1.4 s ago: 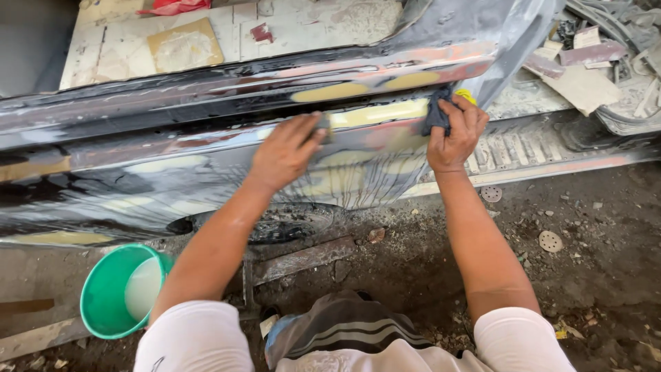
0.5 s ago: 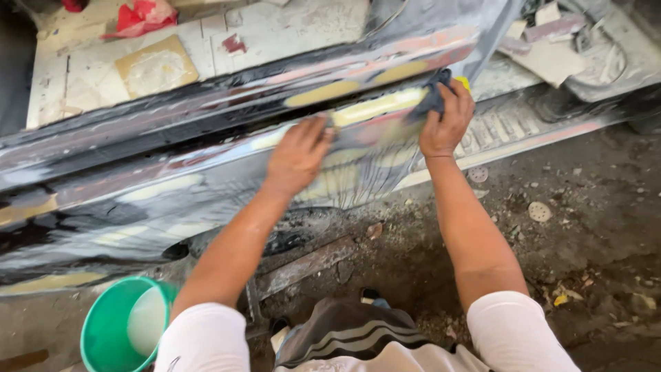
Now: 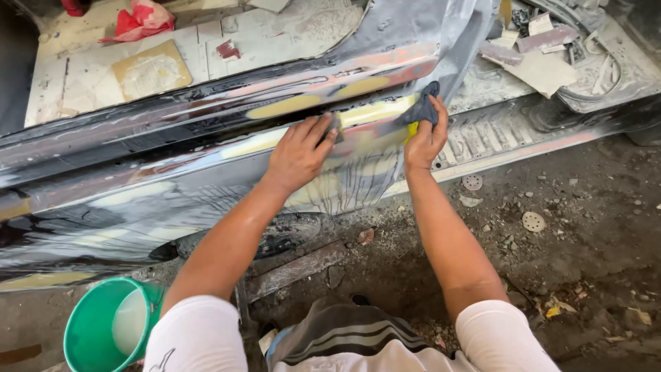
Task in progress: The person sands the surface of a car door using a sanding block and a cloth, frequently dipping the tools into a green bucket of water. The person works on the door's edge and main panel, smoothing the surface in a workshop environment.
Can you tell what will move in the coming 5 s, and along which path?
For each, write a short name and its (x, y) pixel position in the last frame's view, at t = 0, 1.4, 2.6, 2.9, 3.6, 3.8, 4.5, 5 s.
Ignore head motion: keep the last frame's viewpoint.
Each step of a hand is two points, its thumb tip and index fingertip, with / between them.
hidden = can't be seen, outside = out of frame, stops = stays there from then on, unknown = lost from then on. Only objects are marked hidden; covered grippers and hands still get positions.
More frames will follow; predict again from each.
dark gray sanding block: (333, 126) (131, 212) outside (97, 365) (145, 309) (152, 303) (170, 302) (162, 305)
gray and yellow cloth: (422, 109) (184, 186) (97, 352) (159, 324) (169, 286) (178, 282) (163, 313) (152, 307)
left hand: (321, 149)/(332, 131) (144, 226)/(129, 214) outside (87, 368)/(94, 362) (140, 314)/(143, 310) (149, 305)/(151, 302) (166, 300)/(169, 298) (159, 308)/(160, 304)
right hand: (424, 120)/(426, 100) (188, 204)/(172, 191) (100, 334)/(93, 332) (168, 321)/(171, 313) (171, 308)/(176, 287) (179, 305)/(185, 293) (161, 317)/(169, 311) (154, 309)/(160, 301)

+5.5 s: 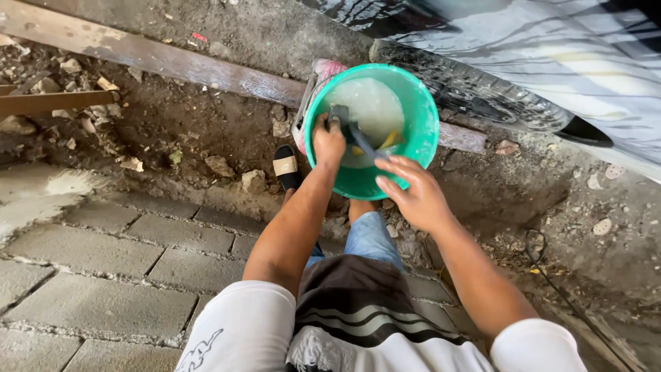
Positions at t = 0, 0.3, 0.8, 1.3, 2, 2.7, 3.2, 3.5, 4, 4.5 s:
dark gray sanding block: (338, 117) (341, 120) (342, 119) (377, 121) (408, 109) (402, 122) (401, 133) (398, 118) (404, 128) (411, 131)
gray and yellow cloth: (372, 144) (376, 145) (379, 170) (380, 153) (382, 137) (385, 131) (362, 128) (364, 127) (373, 137) (393, 145)
left hand: (335, 117)/(333, 113) (337, 119)/(337, 115) (338, 118)/(335, 114) (369, 122)/(368, 124) (390, 164)/(386, 136) (392, 154)/(398, 145) (354, 121)/(349, 106) (350, 115)/(358, 115) (382, 139)/(382, 121) (409, 150)/(403, 120)
right hand: (381, 182)/(380, 162) (392, 142)/(397, 129) (411, 208)/(408, 196) (383, 122)/(376, 123) (422, 104)/(413, 99) (401, 128)/(385, 122) (402, 131)/(396, 125) (401, 119)/(402, 128) (403, 128)/(407, 126) (404, 130)/(412, 126)

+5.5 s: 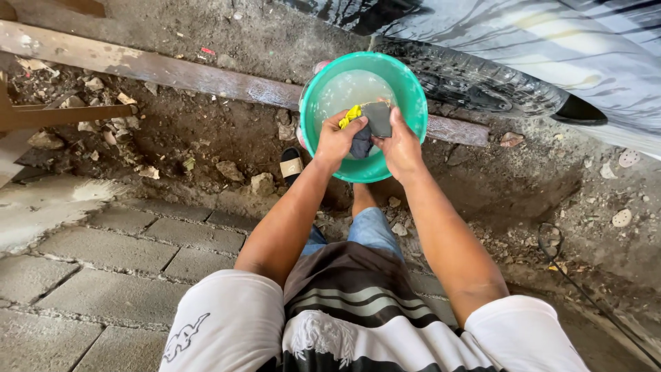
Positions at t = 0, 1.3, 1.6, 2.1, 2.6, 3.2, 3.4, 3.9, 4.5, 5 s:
dark gray sanding block: (378, 119) (391, 126) (387, 133) (377, 142) (375, 119) (376, 122) (376, 124) (390, 121) (407, 118) (381, 125)
gray and yellow cloth: (356, 129) (362, 118) (376, 123) (359, 128) (359, 100) (336, 113) (355, 117) (364, 124) (375, 132) (363, 136)
left hand: (363, 120)/(367, 115) (362, 109)/(359, 104) (371, 106)/(381, 115) (365, 118)/(365, 120) (367, 106)/(353, 101) (343, 122)/(332, 110) (359, 129)/(352, 105) (346, 150)/(345, 147) (358, 140)/(352, 124) (349, 113)/(337, 109)
right hand: (399, 110)/(382, 100) (395, 118)/(394, 118) (387, 124)/(386, 123) (375, 132)/(370, 130) (377, 114)/(373, 113) (369, 122)/(380, 119) (372, 127)/(386, 118) (361, 148)/(365, 137) (412, 114)/(404, 113) (389, 123)/(384, 119)

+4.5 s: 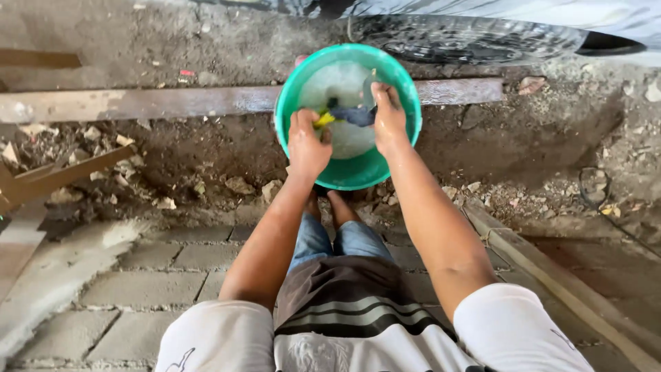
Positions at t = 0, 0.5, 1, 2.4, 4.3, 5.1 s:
dark gray sanding block: (374, 91) (344, 108) (371, 83) (369, 85) hidden hidden
left hand: (325, 130)/(313, 115) (310, 104)/(300, 102) (353, 108)/(348, 104) (362, 110)/(356, 108) unknown
right hand: (376, 85)/(371, 86) (349, 103)/(346, 100) (376, 82)/(374, 82) (373, 86)/(359, 94) unknown

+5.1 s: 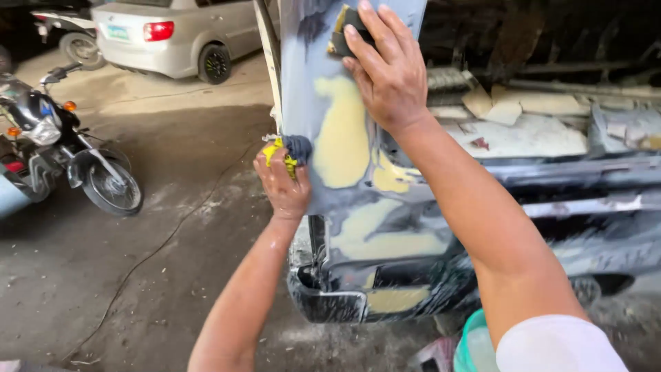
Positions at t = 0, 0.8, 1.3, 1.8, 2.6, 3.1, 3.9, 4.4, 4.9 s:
dark gray sanding block: (349, 33) (297, 95) hidden hidden (334, 30) (329, 60) (329, 123) (319, 73) (301, 43)
gray and yellow cloth: (288, 152) (274, 157) (271, 158) (269, 160) (265, 89) (277, 80) (278, 133) (263, 146) (266, 177)
left hand: (303, 158)/(286, 142) (288, 162)/(272, 153) (278, 162)/(266, 154) (281, 165)/(268, 157) (277, 89)/(262, 82) (297, 87)/(278, 71) (296, 142)/(279, 126) (279, 153)/(262, 142) (276, 179)/(264, 172)
right hand: (346, 70)/(346, 41) (319, 103)/(304, 90) (295, 5)/(299, 7) unknown

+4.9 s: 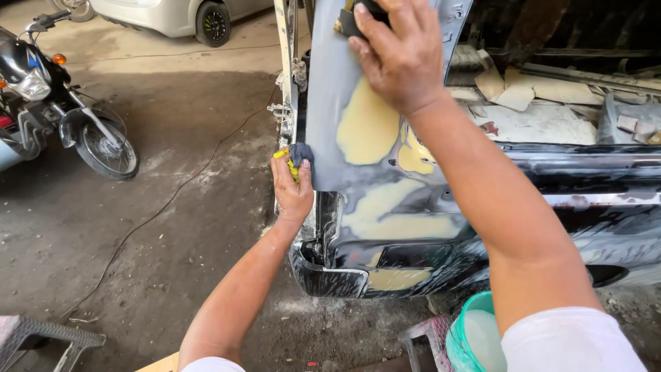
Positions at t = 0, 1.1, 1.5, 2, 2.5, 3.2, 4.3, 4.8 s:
dark gray sanding block: (357, 18) (354, 164) (374, 164) (365, 162) (374, 157) (381, 123) (390, 67) (395, 39)
gray and yellow cloth: (295, 158) (311, 134) (330, 118) (331, 132) (331, 134) (331, 133) (326, 137) (328, 139)
left hand: (305, 161)/(293, 152) (328, 139)/(308, 125) (341, 136)/(334, 107) (336, 152)/(336, 125) (338, 150)/(334, 126) (338, 149)/(335, 128) (336, 148)/(329, 131) (334, 156)/(332, 131)
right hand: (355, 55)/(354, 31) (374, 153)/(359, 145) (384, 167)/(378, 157) (380, 160)/(372, 151) (386, 153)/(380, 143) (392, 134)/(387, 123) (393, 97)/(393, 81) (396, 74)/(395, 59)

